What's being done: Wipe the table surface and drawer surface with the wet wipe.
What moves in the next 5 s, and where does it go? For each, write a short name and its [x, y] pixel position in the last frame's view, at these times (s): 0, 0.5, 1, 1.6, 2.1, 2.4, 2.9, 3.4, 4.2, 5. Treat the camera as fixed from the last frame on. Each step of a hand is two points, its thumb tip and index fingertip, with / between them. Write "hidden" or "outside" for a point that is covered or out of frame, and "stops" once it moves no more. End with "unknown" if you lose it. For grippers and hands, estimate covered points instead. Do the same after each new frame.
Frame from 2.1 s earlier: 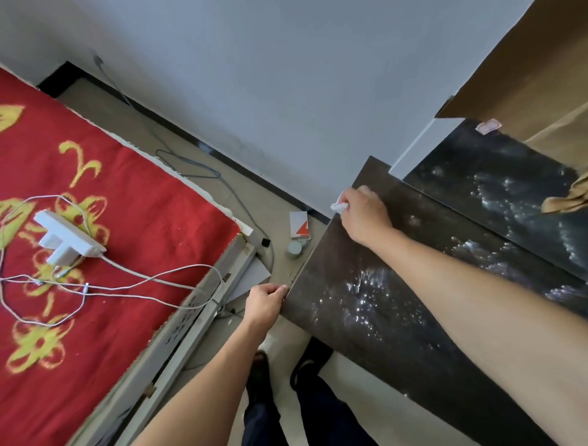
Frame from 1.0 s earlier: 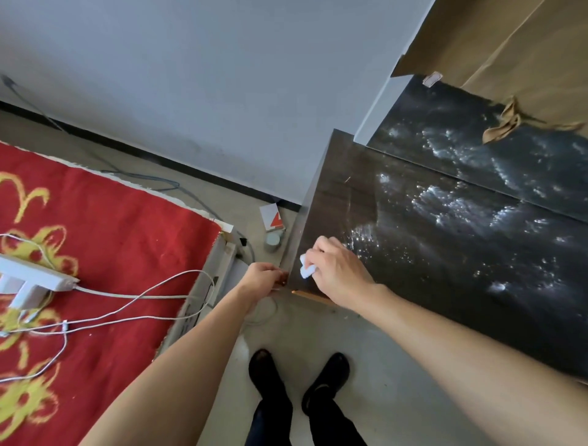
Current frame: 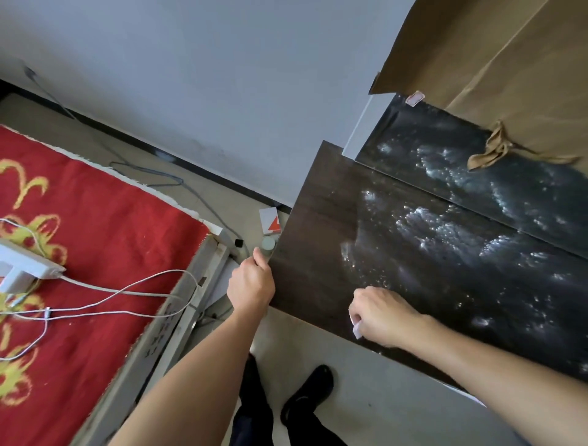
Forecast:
crumpled white wet wipe: [357, 328] [356, 366] [333, 159] [365, 175] [371, 190] [361, 212] [349, 187] [343, 184] [412, 192] [392, 192]
left hand: [254, 248]/[261, 266] [256, 250]/[259, 263] [261, 245]/[262, 262] [263, 245]/[261, 261] [262, 245]/[262, 262] [263, 246]/[265, 263] [263, 245]/[262, 261] [261, 246]/[262, 264] [266, 249]/[262, 259] [292, 260]/[271, 246]
right hand: [353, 323]/[354, 323] [352, 355]/[353, 348] [348, 164]/[340, 159] [373, 174]/[369, 175] [379, 193]/[375, 196] [378, 219]/[365, 217] [359, 193]/[348, 193] [351, 183]/[340, 182] [420, 194]/[417, 189] [402, 196]/[394, 192]

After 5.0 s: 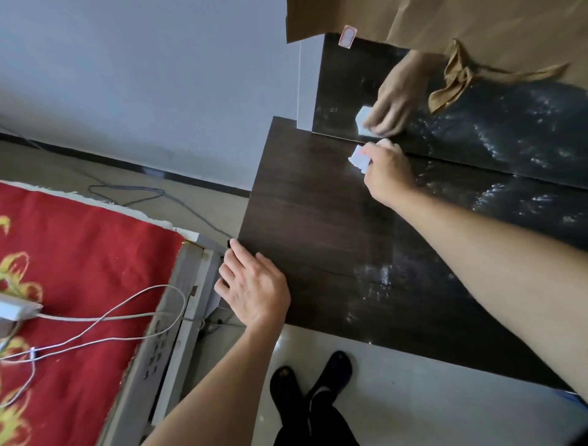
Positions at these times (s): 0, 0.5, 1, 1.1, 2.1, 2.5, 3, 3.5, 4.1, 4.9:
crumpled white wet wipe: [359, 159] [357, 166] [388, 332] [370, 256] [402, 362] [419, 163] [412, 255] [403, 279] [433, 168] [438, 197]
left hand: [257, 257]/[233, 245] [258, 258]/[233, 247] [258, 258]/[234, 245] [257, 257]/[233, 245] [266, 261]/[247, 240] [327, 275]/[313, 253] stops
right hand: [370, 162]/[362, 159] [367, 163]/[357, 162] [405, 325]/[388, 337] [387, 259]/[368, 260] [421, 362]/[399, 364] [439, 160]/[425, 154] [430, 252]/[427, 264] [422, 282]/[416, 292] [452, 172]/[443, 174] [455, 203]/[441, 206]

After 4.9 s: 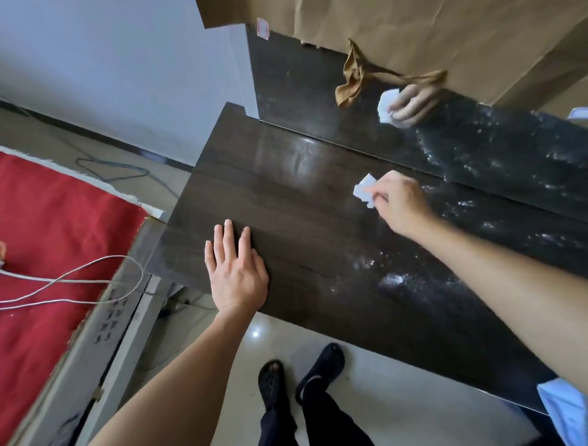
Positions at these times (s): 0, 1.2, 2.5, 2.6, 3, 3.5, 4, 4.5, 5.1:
crumpled white wet wipe: [366, 190] [349, 201] [402, 254] [435, 204] [409, 192] [401, 175] [373, 169] [386, 176] [391, 177]
left hand: [250, 251]/[241, 231] [249, 253]/[243, 232] [293, 274]/[284, 255] stops
right hand: [379, 197]/[368, 200] [362, 202]/[344, 198] [420, 263]/[401, 258] [450, 210]/[435, 203] [425, 205]/[405, 192] [414, 188]/[397, 174] [388, 173]/[377, 173] [394, 190]/[380, 184] [401, 180]/[388, 181]

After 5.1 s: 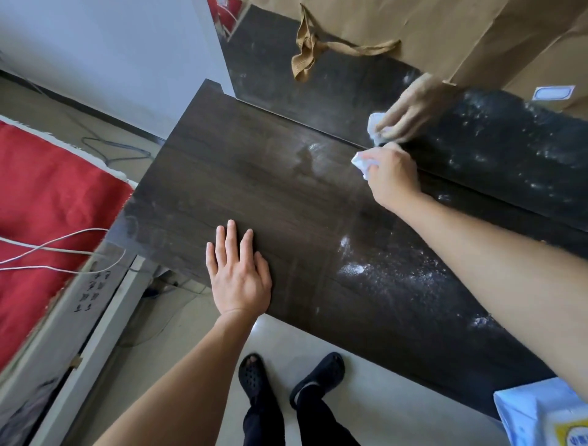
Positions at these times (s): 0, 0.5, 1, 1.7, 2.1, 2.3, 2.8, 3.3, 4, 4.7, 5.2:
crumpled white wet wipe: [363, 164] [370, 218] [351, 283] [324, 289] [325, 401] [382, 348] [457, 189] [418, 239] [405, 177] [437, 218] [426, 257]
left hand: [254, 253]/[245, 234] [254, 253]/[246, 233] [254, 255]/[245, 234] [255, 255]/[247, 234] [256, 255]/[248, 233] [255, 256]/[246, 234] [309, 278]/[300, 256] stops
right hand: [373, 167]/[360, 167] [386, 222]/[366, 215] [353, 284]/[345, 291] [338, 291]/[316, 288] [337, 399]/[319, 398] [404, 355]/[381, 350] [469, 191]/[465, 184] [436, 236]/[418, 235] [413, 177]/[403, 177] [454, 228]/[434, 219] [435, 259]/[419, 257]

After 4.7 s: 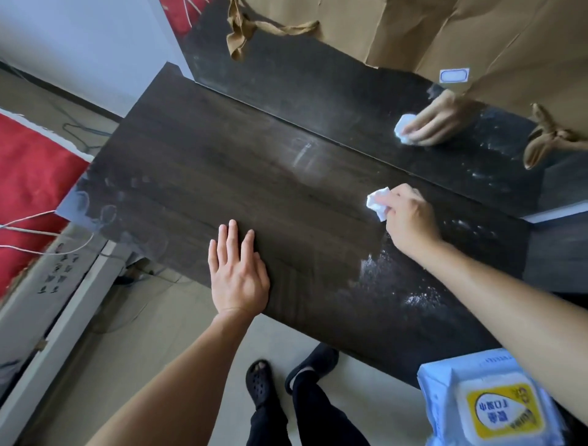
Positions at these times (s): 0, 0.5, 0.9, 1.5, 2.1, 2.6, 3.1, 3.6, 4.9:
crumpled white wet wipe: [379, 202] [363, 237] [333, 347] [320, 354] [416, 271] [390, 249] [381, 174] [386, 325] outside
left hand: [252, 254]/[245, 234] [252, 256]/[246, 236] [253, 266]/[245, 236] [256, 265]/[247, 235] [300, 266]/[297, 243] [303, 267]/[295, 244] [303, 265]/[296, 244] [303, 267]/[296, 245] [369, 357]/[357, 358]
right hand: [393, 211]/[377, 204] [369, 238]/[359, 238] [350, 350]/[327, 352] [343, 360]/[317, 350] [422, 275]/[404, 263] [407, 254]/[386, 248] [393, 183]/[380, 176] [406, 323]/[388, 326] outside

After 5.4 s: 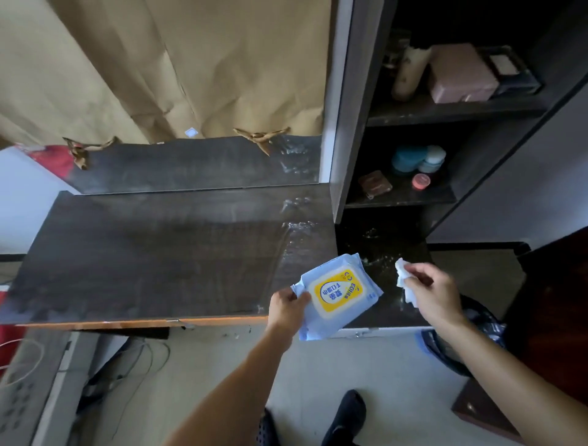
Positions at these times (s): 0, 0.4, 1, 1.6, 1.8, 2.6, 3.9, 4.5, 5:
crumpled white wet wipe: [405, 280] [374, 251] [294, 217] [306, 191] [299, 215] [273, 262] [325, 242] [309, 222] [305, 264]
blue wet wipes pack with yellow label: [337, 293] [271, 253] [179, 252] [174, 251] stops
left hand: [306, 297]/[305, 305] [243, 260]/[247, 257] [155, 269]/[151, 272] [226, 268]/[232, 260] [223, 269]/[232, 258] [224, 270]/[233, 261] [223, 268]/[230, 260] [217, 291]/[218, 279] [219, 292]/[218, 280]
right hand: [402, 274]/[398, 274] [370, 245]/[368, 242] [291, 207]/[292, 210] [313, 195]/[309, 188] [306, 213]/[300, 214] [285, 254]/[272, 259] [334, 243]/[329, 242] [319, 226]/[310, 218] [321, 269]/[303, 259]

